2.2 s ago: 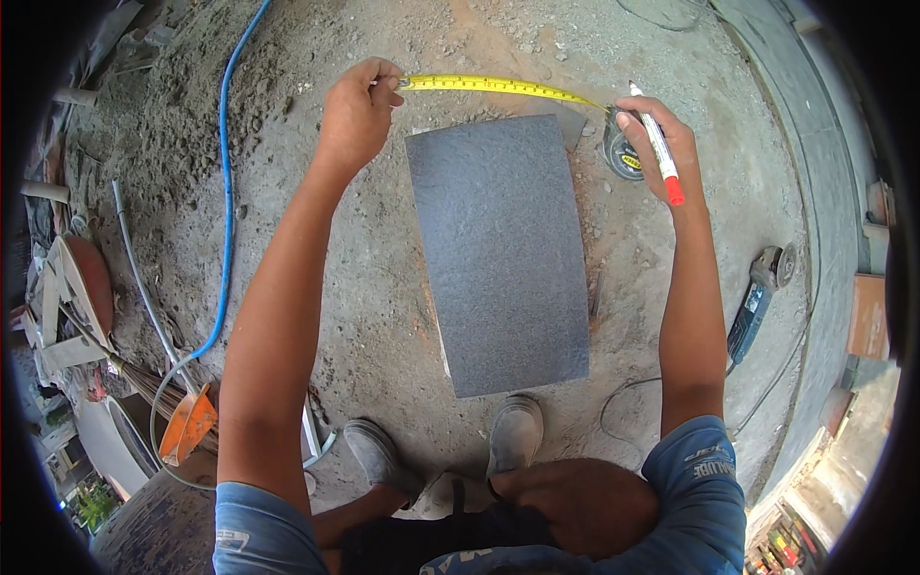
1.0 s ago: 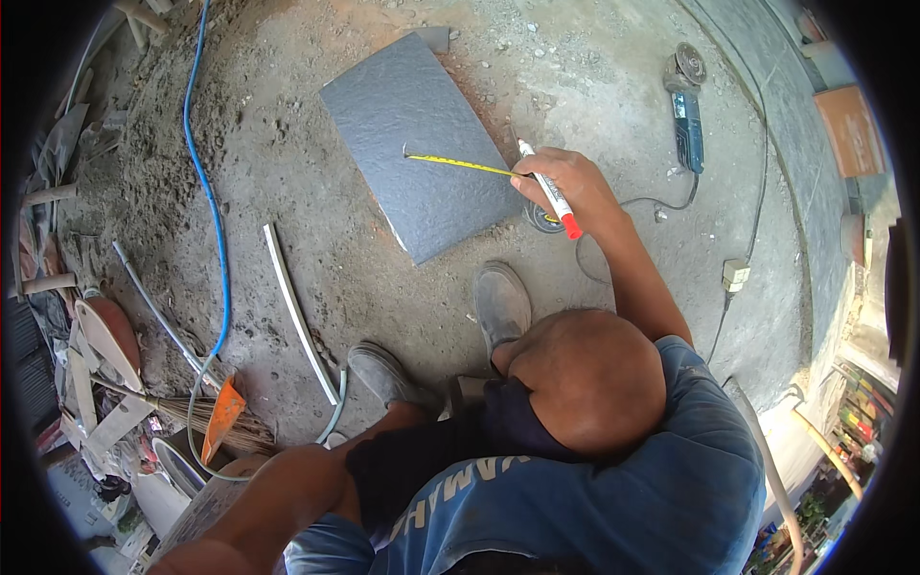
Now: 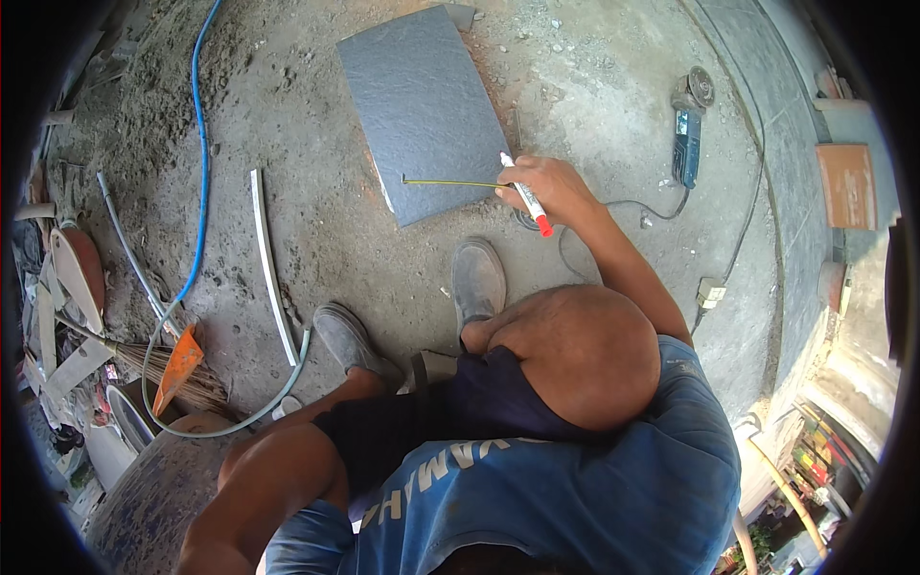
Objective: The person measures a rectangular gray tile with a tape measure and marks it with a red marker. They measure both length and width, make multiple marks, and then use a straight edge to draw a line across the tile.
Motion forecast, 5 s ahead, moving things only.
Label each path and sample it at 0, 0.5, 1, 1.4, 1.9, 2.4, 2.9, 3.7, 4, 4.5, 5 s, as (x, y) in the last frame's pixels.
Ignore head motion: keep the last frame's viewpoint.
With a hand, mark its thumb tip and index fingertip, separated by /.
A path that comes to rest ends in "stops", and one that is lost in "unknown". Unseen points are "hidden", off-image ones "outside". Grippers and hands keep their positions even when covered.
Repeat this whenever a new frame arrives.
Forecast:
tape measure with yellow blade: (529, 214) (537, 209) (529, 191) (522, 185) (573, 166) (578, 169) (541, 175) (546, 162) (544, 159) (547, 161) (544, 167)
white marker with red cap: (526, 194) (546, 192) (541, 172) (520, 166) (574, 146) (578, 153) (538, 154) (530, 133) (529, 128) (552, 120) (586, 158)
rectangular gray tile: (424, 112) (424, 111) (426, 97) stops
right hand: (503, 194)/(510, 187) (523, 180)/(529, 174) (517, 159)/(524, 154) (495, 168)/(500, 160) (543, 154)/(548, 141) (555, 152)/(561, 145) (513, 164)/(523, 146) (506, 133)/(527, 129) (508, 133)/(528, 128) (524, 128)/(538, 117) (558, 144)/(563, 137)

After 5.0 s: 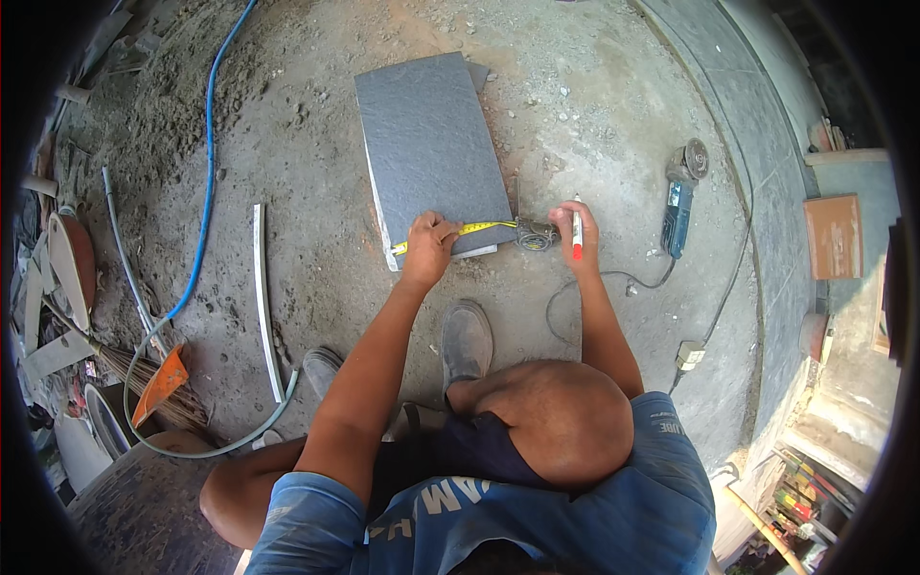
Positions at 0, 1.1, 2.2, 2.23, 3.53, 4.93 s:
white marker with red cap: (576, 229) (560, 218) (566, 224) stops
left hand: (452, 236)/(457, 225) (452, 239)/(458, 226) (391, 256)/(391, 250) (392, 256)/(392, 248) (394, 251)/(392, 252) (470, 224)/(475, 220)
right hand: (551, 214)/(557, 206) (530, 230)/(545, 203) stops

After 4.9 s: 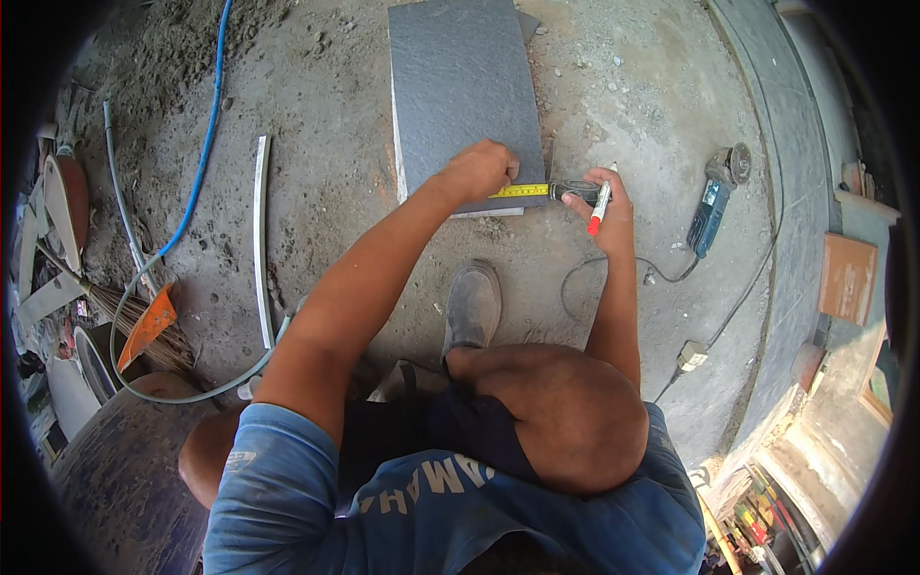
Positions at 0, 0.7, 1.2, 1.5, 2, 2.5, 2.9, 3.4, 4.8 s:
white marker with red cap: (601, 204) (601, 203) (600, 203) (587, 197) (530, 206) (521, 224) (523, 228) (519, 229) hidden
left hand: (501, 181)/(506, 177) (416, 199)/(410, 199) (427, 198)/(416, 196) stops
right hand: (564, 198)/(592, 173) (565, 195)/(595, 174) (566, 193)/(598, 173) (558, 187)/(591, 164) (505, 201)/(518, 174) (491, 220)/(488, 196) (493, 221)/(486, 206) (489, 215)/(484, 204) unknown

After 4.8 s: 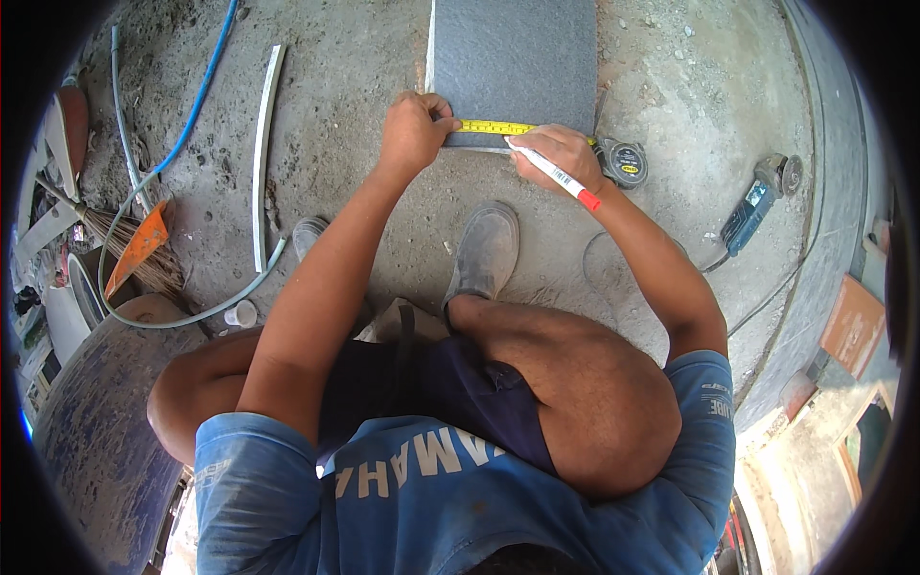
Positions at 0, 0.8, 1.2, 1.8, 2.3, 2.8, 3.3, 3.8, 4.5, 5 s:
tape measure with yellow blade: (622, 162) (622, 162) (623, 162) (594, 160) (557, 167) (559, 162) (562, 163) (583, 175) (617, 156) (621, 137)
white marker with red cap: hidden (554, 169) (556, 168) (560, 169) (540, 194) (556, 184) (555, 190) (586, 206) (659, 154) (645, 154)
left hand: (456, 126)/(442, 122) (456, 126)/(443, 124) (457, 128)/(445, 124) (457, 127)/(445, 121) (458, 127)/(446, 120) (477, 124)/(478, 122) (486, 123)/(488, 121) (483, 125)/(484, 123) (483, 125)/(484, 120) (479, 123)/(481, 116)

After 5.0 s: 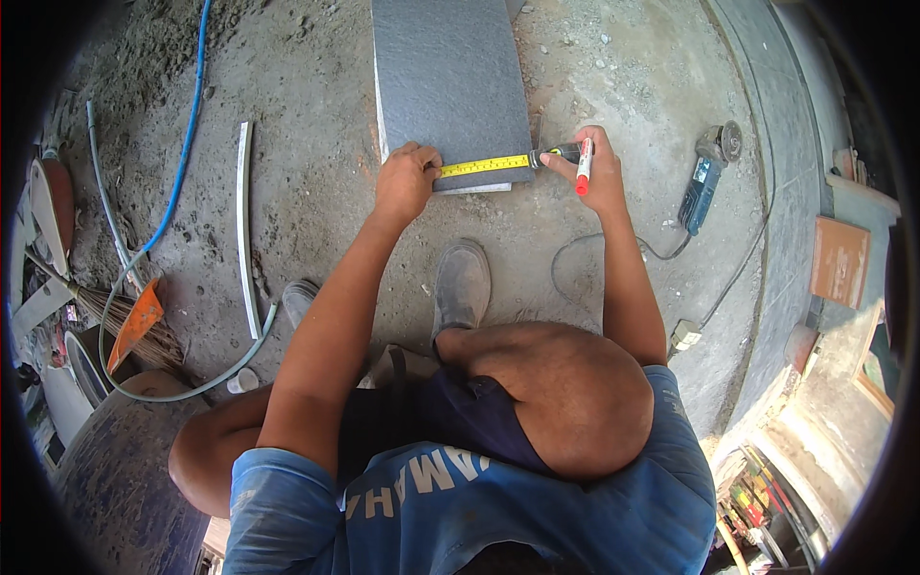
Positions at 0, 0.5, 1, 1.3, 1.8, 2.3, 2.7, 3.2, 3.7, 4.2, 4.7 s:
white marker with red cap: (585, 165) (584, 183) (575, 175) (578, 176) (582, 181) (583, 186) (581, 186) (582, 186) (583, 186) (587, 187) (592, 184)
left hand: (434, 171)/(434, 165) (437, 174)/(433, 169) (448, 167)/(454, 164) (466, 165)/(489, 163) (510, 176)/(527, 179) (502, 163)/(534, 168) (504, 162)/(510, 159) (505, 165)/(518, 168) (506, 175)/(531, 177) stops
right hand: (546, 159)/(580, 142) (548, 173)/(583, 157) (545, 168)/(581, 153) (547, 168)/(585, 155) (554, 168)/(588, 153) (556, 167)/(591, 156) (559, 166)/(591, 155) (559, 166)/(592, 155) (560, 165)/(591, 155) (566, 165)/(596, 151) (572, 160)/(603, 147)

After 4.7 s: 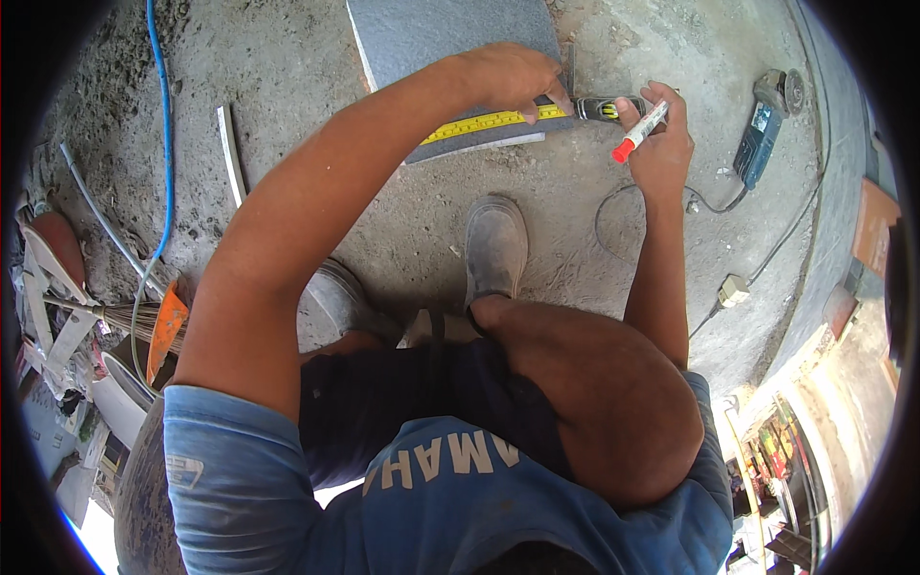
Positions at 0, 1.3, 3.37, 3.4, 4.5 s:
tape measure with yellow blade: (608, 111) (610, 108) (609, 109) (611, 111) (561, 217)
white marker with red cap: (641, 131) (527, 186) (631, 192) (640, 183) (582, 246)
left hand: (532, 120)/(568, 113) (530, 116)/(568, 106) (532, 120)/(566, 110) (532, 121)/(567, 111) (544, 178)/(519, 119)
right hand: (616, 101)/(653, 86) (494, 163)/(489, 145) (588, 145)/(611, 134) (597, 144)/(624, 133) (542, 225)/(581, 210)

